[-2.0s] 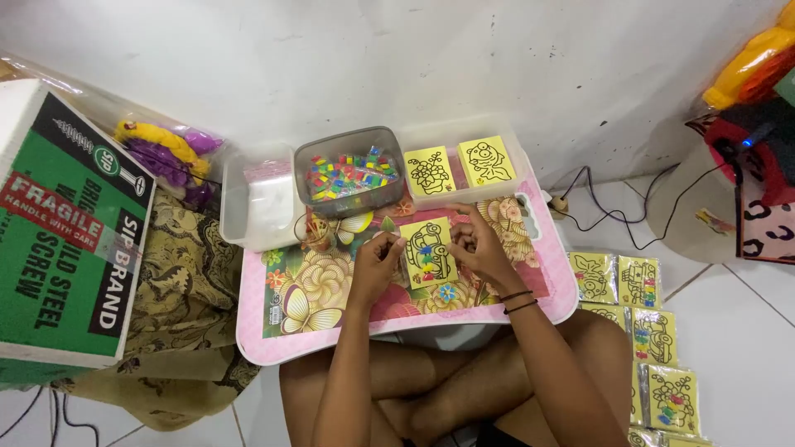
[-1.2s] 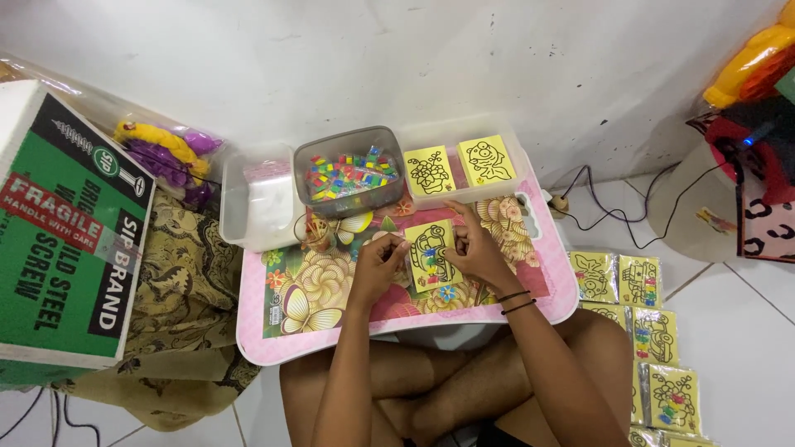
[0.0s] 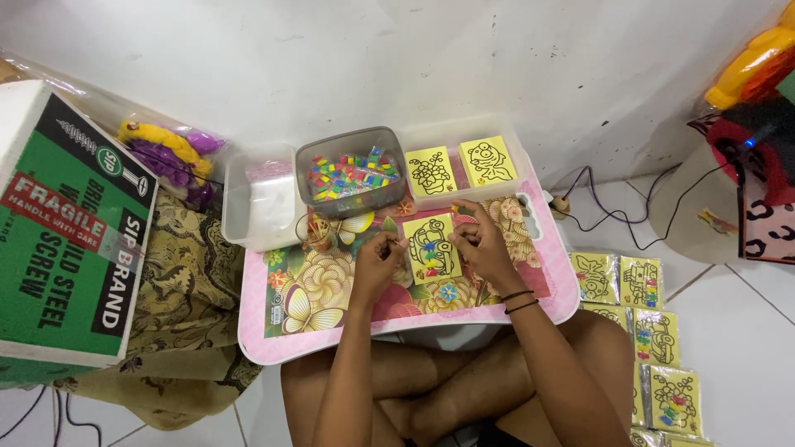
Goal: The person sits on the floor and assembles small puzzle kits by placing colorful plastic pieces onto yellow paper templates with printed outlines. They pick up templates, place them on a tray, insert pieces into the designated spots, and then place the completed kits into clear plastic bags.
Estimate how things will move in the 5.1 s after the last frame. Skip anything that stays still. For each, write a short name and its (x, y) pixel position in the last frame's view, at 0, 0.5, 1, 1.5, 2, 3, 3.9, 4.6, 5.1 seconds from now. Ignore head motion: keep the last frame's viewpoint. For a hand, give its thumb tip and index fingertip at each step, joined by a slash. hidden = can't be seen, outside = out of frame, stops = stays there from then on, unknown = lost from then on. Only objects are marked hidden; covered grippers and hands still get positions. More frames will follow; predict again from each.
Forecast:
bagged yellow car card kit: (432, 248) (433, 248) (560, 231) (767, 349) (734, 386) (663, 367) (665, 386) stops
right hand: (453, 236)/(454, 202) (455, 236)/(453, 227) (579, 221)/(582, 220) (783, 358)/(779, 351) (742, 401)/(743, 397) (654, 373)/(657, 374) (620, 368)/(631, 345) (620, 368)/(633, 346) (708, 315)/(743, 295)

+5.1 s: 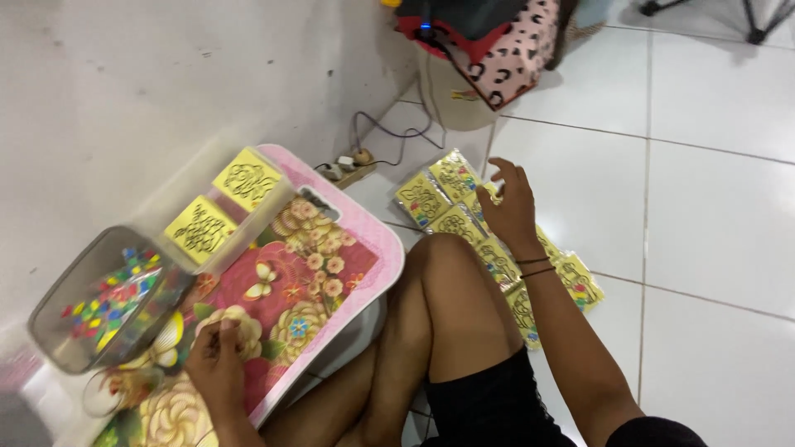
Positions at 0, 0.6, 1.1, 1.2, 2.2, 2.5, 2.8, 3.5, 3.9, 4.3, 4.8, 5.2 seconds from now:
clear plastic bag: hidden hidden hidden hidden (75, 371) outside outside (248, 303) (230, 303) (240, 309) (237, 313) (231, 314)
left hand: (226, 323)/(235, 325) (225, 333)/(240, 333) (202, 346)/(201, 336) (179, 355)/(176, 343) (91, 394)/(96, 385) outside outside (236, 327)/(222, 311) (203, 341)/(171, 334) (217, 333)/(214, 328) (205, 347)/(221, 360) (200, 350)/(219, 366)
right hand: (482, 193)/(489, 162) (253, 315)/(267, 308) (221, 312)/(248, 302) (223, 311)/(250, 302) (221, 296)/(246, 293) (223, 295)/(249, 291) (228, 272)/(255, 281) (256, 266)/(259, 268) (254, 256)/(257, 263) (254, 262)/(256, 269) (256, 271)/(258, 266) (249, 269)/(253, 272)

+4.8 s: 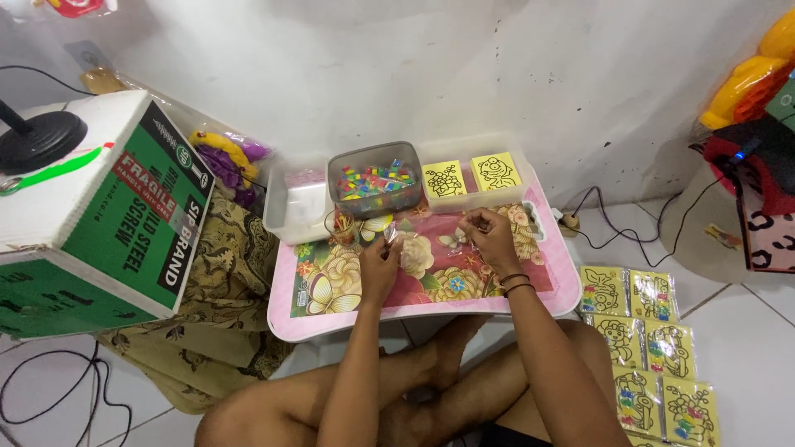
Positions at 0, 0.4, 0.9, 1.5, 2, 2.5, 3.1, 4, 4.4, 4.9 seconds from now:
clear plastic bag: (430, 236) (430, 233) (430, 233) (429, 232) (429, 231) (430, 236) (425, 232) (417, 230) (419, 234) (413, 235)
left hand: (403, 238)/(400, 254) (398, 237)/(396, 256) (400, 235)/(397, 257) (402, 238)/(399, 255) (407, 240)/(399, 254) (402, 238)/(401, 253) (398, 235)/(394, 254) (380, 236)/(387, 246) stops
right hand: (460, 222)/(462, 220) (463, 216)/(462, 220) (467, 215)/(459, 223) (470, 214)/(455, 207) (470, 214)/(454, 210) (471, 213)/(455, 215) (468, 212)/(454, 218) (477, 179)/(486, 173) (460, 163)/(482, 181) (490, 156)/(483, 149)

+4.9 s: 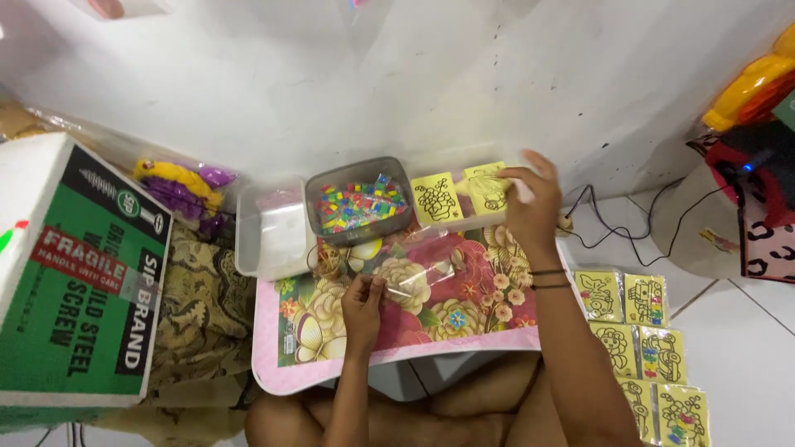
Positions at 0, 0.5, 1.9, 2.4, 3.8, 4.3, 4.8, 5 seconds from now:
yellow fish card: (489, 192) (477, 243) (469, 247) (452, 257) (429, 265) (424, 263) (421, 269) (422, 271)
clear plastic bag: (419, 269) (419, 271) (425, 268) (442, 264) (429, 265) (427, 261) (427, 267) (428, 270)
left hand: (379, 278)/(387, 288) (383, 279)/(389, 290) (385, 278)/(389, 286) (411, 293)/(413, 284) (418, 286)/(407, 288) (410, 272)/(407, 265) (414, 278)/(409, 275) (412, 279)/(409, 276)
right hand: (507, 186)/(498, 178) (493, 249)/(501, 225) (493, 252)/(503, 232) (483, 255)/(482, 237) (459, 256)/(463, 247) (455, 258)/(456, 246) (454, 259)/(451, 247) (453, 261)/(452, 253)

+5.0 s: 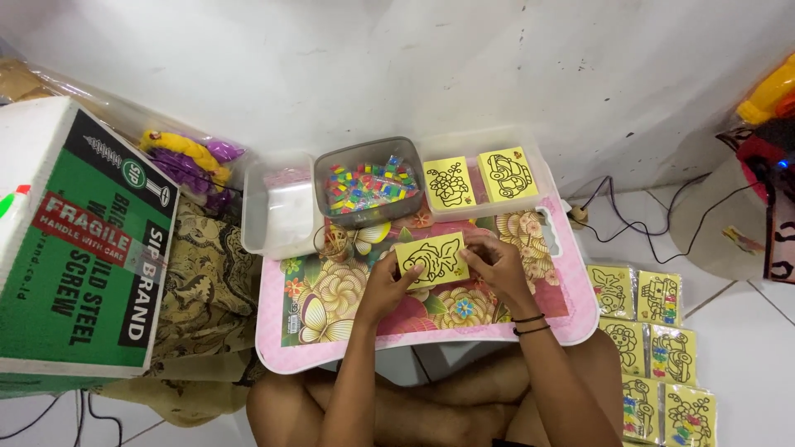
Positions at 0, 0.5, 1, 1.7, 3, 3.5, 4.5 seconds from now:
yellow fish card: (431, 260) (434, 257) (428, 257) (426, 255) (420, 250) stops
clear plastic bag: (437, 258) (441, 255) (435, 256) (436, 253) (434, 245) stops
left hand: (420, 267)/(417, 264) (421, 269)/(421, 264) (420, 267)/(416, 269) (413, 262)/(413, 259) (412, 259)/(411, 259) (410, 255)/(410, 251) (404, 253)/(402, 242)
right hand: (464, 251)/(463, 242) (463, 250)/(466, 243) (463, 250)/(462, 239) (478, 247)/(469, 226) (506, 230)/(529, 206) (394, 191)/(400, 194) (481, 195)/(487, 164)

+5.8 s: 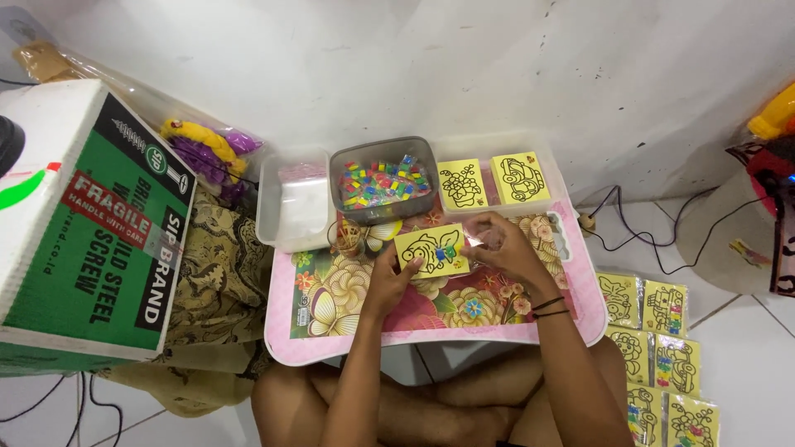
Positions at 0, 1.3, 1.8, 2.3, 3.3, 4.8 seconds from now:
yellow fish card: (431, 252) (434, 257) (441, 264) (445, 270) (443, 266) (432, 253)
clear plastic bag: (445, 250) (449, 256) (454, 263) (459, 267) (457, 264) (452, 242)
small packet of colorful pieces: (447, 253) (433, 262) (434, 251) (435, 256) (425, 252) hidden
left hand: (423, 258)/(420, 254) (429, 263)/(422, 263) (423, 262)/(426, 273) (430, 267)/(424, 284) (426, 265)/(427, 274) (411, 253)/(406, 263)
right hand: (461, 256)/(469, 225) (453, 266)/(451, 259) (457, 255)/(455, 256) (453, 257)/(455, 257) (460, 248)/(458, 248) (364, 246)/(352, 239)

